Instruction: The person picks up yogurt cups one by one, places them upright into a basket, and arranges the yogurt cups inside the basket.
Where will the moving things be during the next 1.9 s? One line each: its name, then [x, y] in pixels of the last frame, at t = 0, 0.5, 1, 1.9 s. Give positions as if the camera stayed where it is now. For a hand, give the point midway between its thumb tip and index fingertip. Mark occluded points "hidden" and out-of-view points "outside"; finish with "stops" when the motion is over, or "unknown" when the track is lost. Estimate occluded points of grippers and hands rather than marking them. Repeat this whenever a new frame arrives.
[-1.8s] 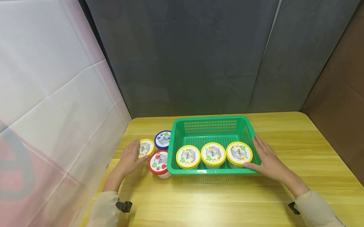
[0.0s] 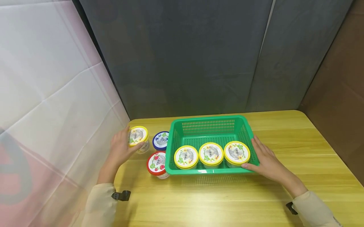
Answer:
yogurt cup with yellow-rimmed lid: [139, 137] [146, 127] [161, 121] hidden
left hand: [129, 134] [137, 124] [152, 118] unknown

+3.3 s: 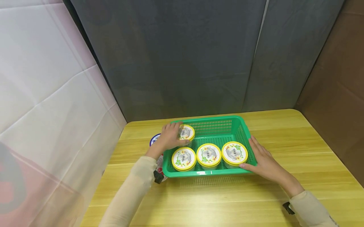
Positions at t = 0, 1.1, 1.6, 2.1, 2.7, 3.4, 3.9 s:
left hand: [179, 131] [179, 134] [178, 135] [175, 133] [158, 141] [150, 158] [149, 158]

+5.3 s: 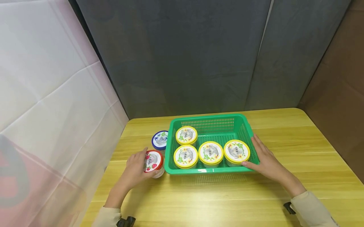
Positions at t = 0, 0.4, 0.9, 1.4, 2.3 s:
yogurt cup with red-rimmed lid: [153, 163] [149, 161] [144, 148] [143, 139] [166, 123]
left hand: [146, 159] [142, 157] [136, 145] [136, 137] [159, 121]

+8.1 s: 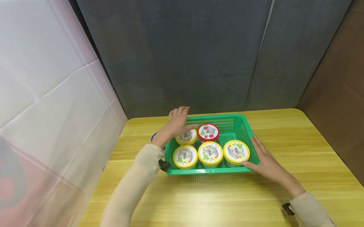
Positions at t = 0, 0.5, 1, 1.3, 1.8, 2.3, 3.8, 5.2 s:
yogurt cup with blue-rimmed lid: [156, 139] [156, 139] [156, 139] [156, 139] [156, 139] [161, 140] [154, 142] [152, 125]
left hand: [185, 117] [162, 124] [156, 131] [156, 133] [154, 134] [155, 137] [145, 139] [144, 121]

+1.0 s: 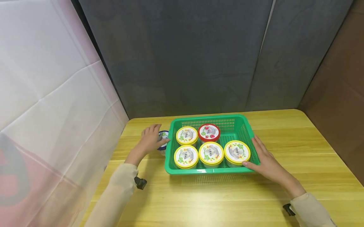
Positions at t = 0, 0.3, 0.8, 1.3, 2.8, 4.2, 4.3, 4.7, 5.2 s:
yogurt cup with blue-rimmed lid: [162, 141] [162, 141] [162, 141] [162, 141] [155, 142] [154, 126] [155, 124] [167, 119] [185, 115]
left hand: [157, 131] [157, 133] [155, 134] [156, 137] [146, 139] [145, 121] [147, 120] [158, 115] [177, 111]

